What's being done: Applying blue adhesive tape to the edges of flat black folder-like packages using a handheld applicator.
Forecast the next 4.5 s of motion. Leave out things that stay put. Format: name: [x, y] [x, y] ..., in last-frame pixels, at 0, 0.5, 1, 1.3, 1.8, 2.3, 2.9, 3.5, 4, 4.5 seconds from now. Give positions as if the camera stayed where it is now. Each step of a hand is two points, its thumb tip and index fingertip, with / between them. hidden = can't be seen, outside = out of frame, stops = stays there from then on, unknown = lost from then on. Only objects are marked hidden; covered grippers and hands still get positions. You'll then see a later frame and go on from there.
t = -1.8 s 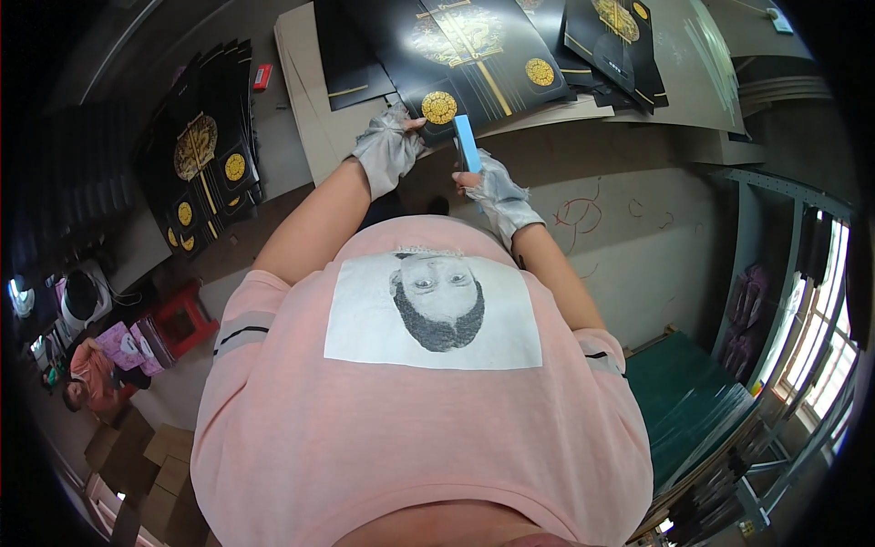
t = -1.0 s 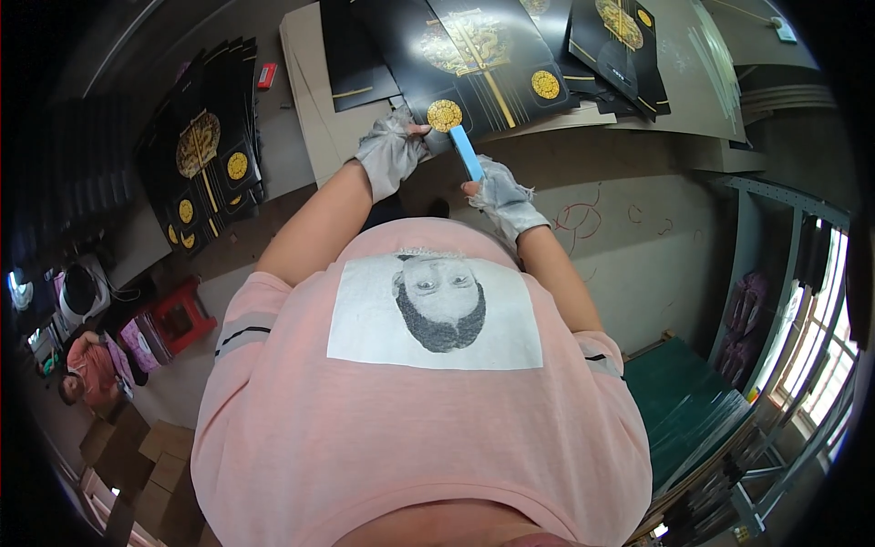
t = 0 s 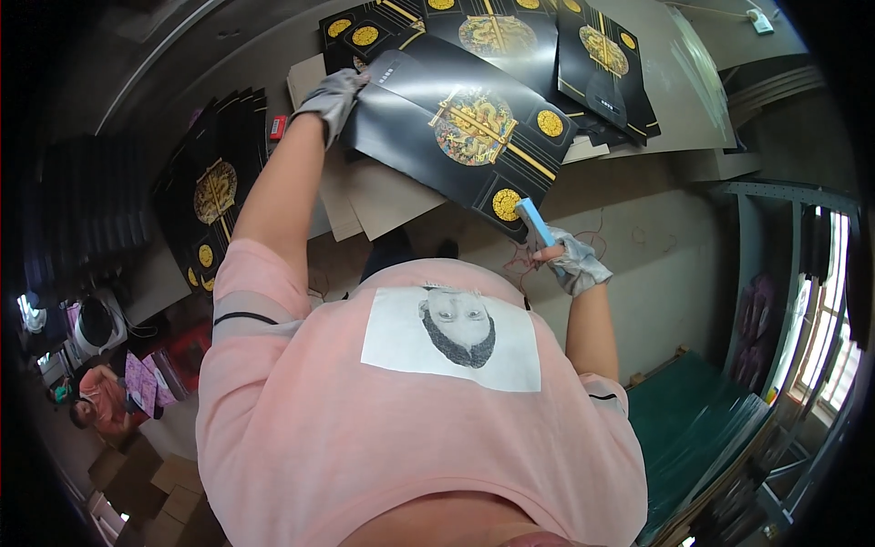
blue handheld stapler-like applicator: [536, 226] [548, 200] [505, 209] [499, 211] [499, 193] [502, 183] [466, 177] [468, 168] [487, 191] [471, 204]
black folder with gold emblem: [472, 130] [438, 82] [463, 94] [430, 84] [434, 83] [436, 84] [462, 72] [442, 63] [447, 49] [484, 99]
left hand: [369, 76]/[355, 79] [340, 140]/[344, 139] [412, 161]/[407, 163] [413, 160]/[410, 163] [432, 165]/[435, 169] [416, 166]/[425, 172] [422, 161]/[419, 154] [429, 149]/[429, 153] [431, 133]/[423, 122] [285, 243]/[250, 205]
right hand: [538, 254]/[529, 240] [530, 206]/[530, 197] [489, 233]/[492, 219] [485, 236]/[490, 225] [480, 214]/[488, 211] [487, 210]/[492, 206] [452, 204]/[456, 197] [463, 200]/[469, 195] [474, 212]/[472, 204] [462, 226]/[459, 216]

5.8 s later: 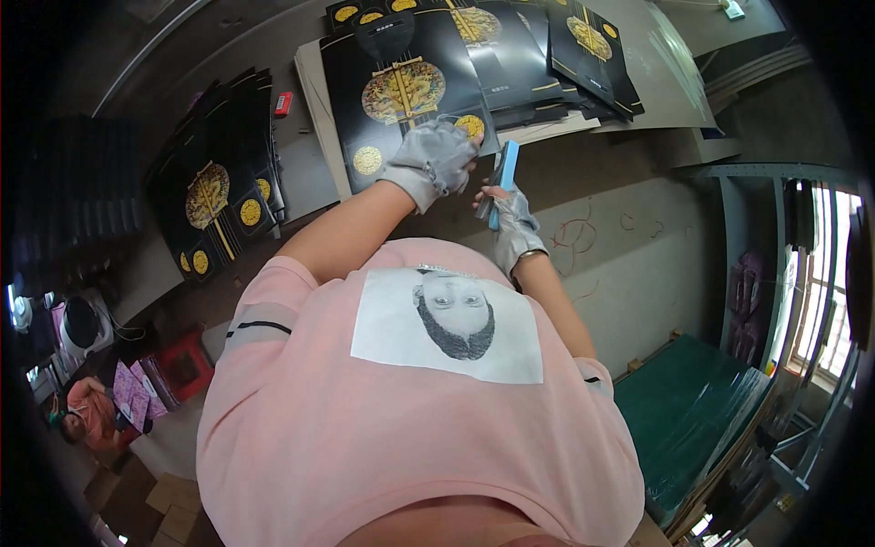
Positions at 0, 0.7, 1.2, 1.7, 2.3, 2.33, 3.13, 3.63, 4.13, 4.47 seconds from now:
blue handheld stapler-like applicator: [503, 176] [493, 182] [497, 177] [485, 170] [496, 164] [498, 163] [451, 177] [464, 173] [454, 173] [446, 177]
black folder with gold emblem: [403, 90] [408, 92] [405, 91] [403, 92] [412, 84] [413, 82] [443, 77] [438, 67] [438, 72] [436, 74]
left hand: [464, 165]/[474, 142] [431, 180]/[453, 159] [454, 167]/[459, 137] [445, 165]/[458, 150] [360, 138]/[331, 135] [362, 142]/[335, 134] [410, 160]/[416, 144] [402, 155]/[402, 140] [405, 158]/[404, 144] [405, 161]/[405, 150]
right hand: [482, 187]/[486, 182] [479, 210]/[492, 204] [483, 204]/[494, 193] [476, 196]/[486, 186] [489, 190]/[492, 185] [488, 188]/[492, 183] [442, 205]/[444, 196] [452, 201]/[454, 192] [442, 199]/[445, 189] [440, 205]/[446, 191]

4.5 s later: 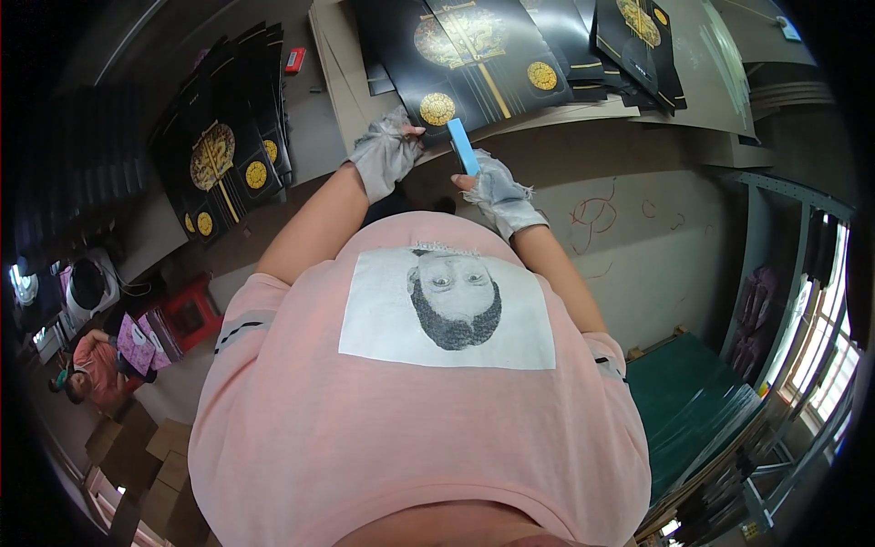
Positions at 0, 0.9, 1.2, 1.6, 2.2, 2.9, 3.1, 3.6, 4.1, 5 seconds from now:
blue handheld stapler-like applicator: [463, 149] [469, 155] [509, 127] [508, 119] [528, 120] [474, 152] [474, 159] [457, 148] [497, 187] [559, 171]
black folder with gold emblem: [461, 37] [434, 30] [434, 35] [444, 46] [443, 33] [447, 27] [446, 28] [450, 32] [457, 71] outside
left hand: [420, 129]/[421, 116] [376, 115]/[368, 113] [372, 120]/[366, 119] [394, 105]/[401, 108] [414, 125]/[420, 114] [420, 109]/[423, 99] [415, 109]/[419, 101] [418, 117]/[423, 113] [314, 41]/[291, 50] [388, 60]/[384, 61]
right hand: [454, 179]/[463, 163] [461, 191]/[463, 173] [486, 149]/[482, 128] [488, 128]/[483, 116] [502, 130]/[501, 115] [463, 185]/[479, 171] [463, 191]/[477, 176] [453, 183]/[464, 164] [503, 218]/[506, 201] [536, 185]/[543, 174]

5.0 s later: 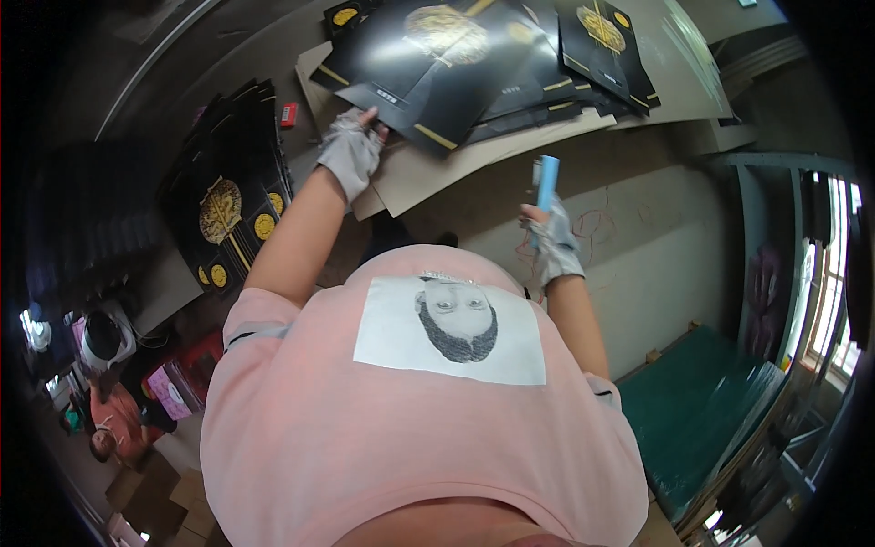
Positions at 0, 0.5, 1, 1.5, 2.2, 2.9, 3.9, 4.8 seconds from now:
blue handheld stapler-like applicator: [545, 189] [510, 175] [519, 169] [477, 170] [501, 134] [470, 171] [504, 178] [520, 184]
black folder with gold emblem: [444, 38] [462, 55] [456, 56] [481, 58] [534, 60] stops
black folder with gold emblem: [220, 211] [220, 211] [220, 211] [220, 211] [220, 211] [229, 202] [437, 90] [442, 92]
left hand: [372, 108]/[368, 110] [441, 144]/[439, 151] [417, 144]/[422, 151] [432, 158]/[427, 151] [362, 173]/[339, 144] [266, 231]/[264, 208] [475, 175]/[484, 161] [384, 148]/[394, 143]
right hand: [525, 207]/[531, 195] [490, 194]/[498, 189] [504, 190]/[508, 184] [463, 194]/[469, 182] [484, 151]/[491, 155] [462, 196]/[461, 188] [492, 207]/[497, 196] [503, 205]/[505, 191]

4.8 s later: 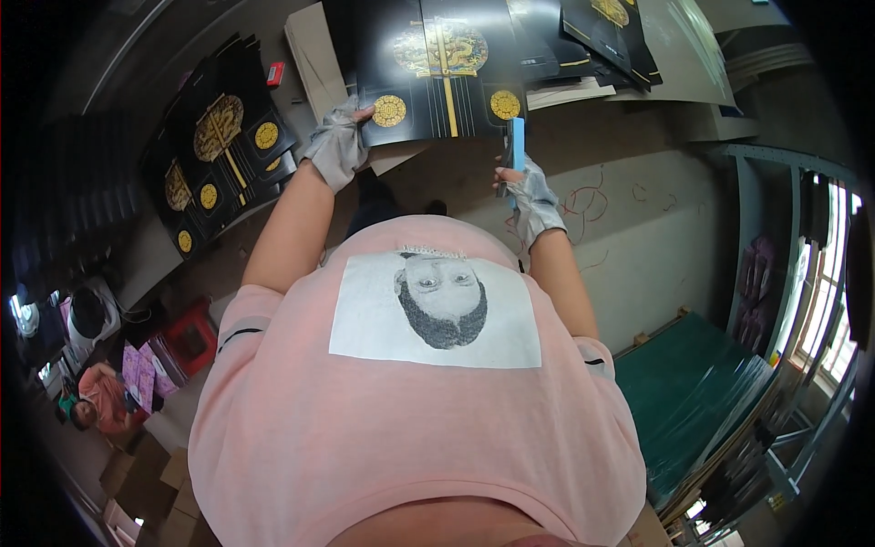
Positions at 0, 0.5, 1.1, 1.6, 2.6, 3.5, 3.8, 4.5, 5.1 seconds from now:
blue handheld stapler-like applicator: [515, 150] [518, 151] [531, 140] [461, 141] [537, 173] [524, 133] [495, 140] [505, 126] [456, 128]
black folder with gold emblem: [439, 51] [448, 46] [457, 41] [477, 42] [456, 88] [402, 3] [413, 8] [437, 13] [469, 14]
left hand: [375, 103]/[386, 100] [378, 100]/[391, 96] [397, 93]/[409, 92] [419, 105]/[428, 105] [322, 70]/[325, 65] [399, 75]/[412, 89] [419, 86]/[426, 91] [399, 90]/[407, 97] [426, 102]/[431, 101]
right hand: [497, 171]/[499, 157] [500, 170]/[501, 153] [505, 158]/[511, 152] [453, 172]/[458, 163] [520, 184]/[518, 172] [503, 152]/[518, 153] [475, 161]/[489, 157] [492, 151]/[497, 147] [441, 156]/[448, 148]

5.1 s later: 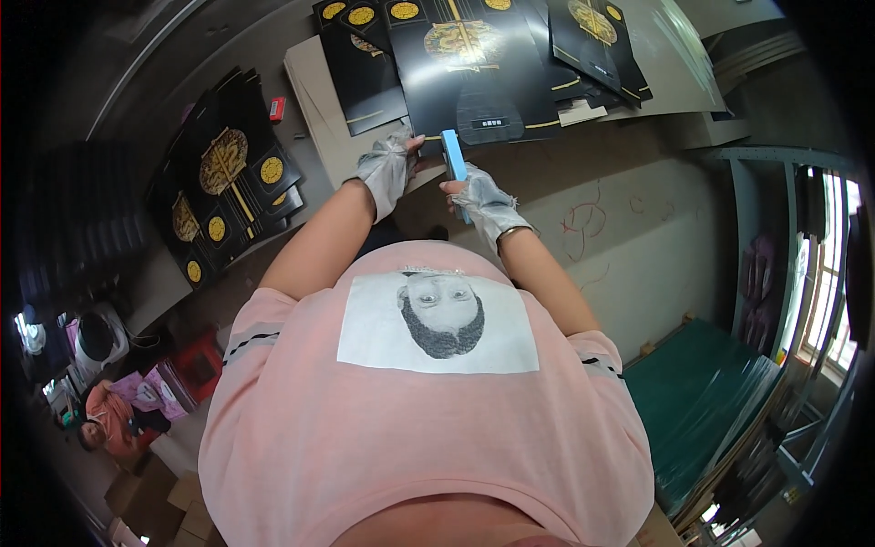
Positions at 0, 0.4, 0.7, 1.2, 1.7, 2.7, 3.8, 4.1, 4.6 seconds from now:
blue handheld stapler-like applicator: [454, 160] [477, 143] [502, 155] [465, 165] [496, 159] [491, 168] [472, 171] [468, 169] [470, 177]
black folder with gold emblem: [462, 45] [457, 30] [476, 18] stops
black folder with gold emblem: [223, 161] [223, 161] [223, 161] [238, 181] [379, 83] [403, 85] [451, 71] [453, 69] [419, 56]
left hand: [425, 136]/[429, 134] [432, 132]/[432, 124] [325, 159]/[292, 131] [268, 227]/[263, 206] [418, 157]/[434, 125] [424, 159]/[424, 115] [399, 138]/[404, 117] [412, 120]/[423, 123] [381, 120]/[378, 112]
right hand: [442, 188]/[447, 179] [465, 162]/[472, 164] [488, 164]/[487, 169] [457, 191]/[457, 180] [480, 186]/[488, 179] [484, 198]/[489, 193] [452, 197]/[453, 186] [457, 195]/[456, 182] [460, 204]/[460, 191]

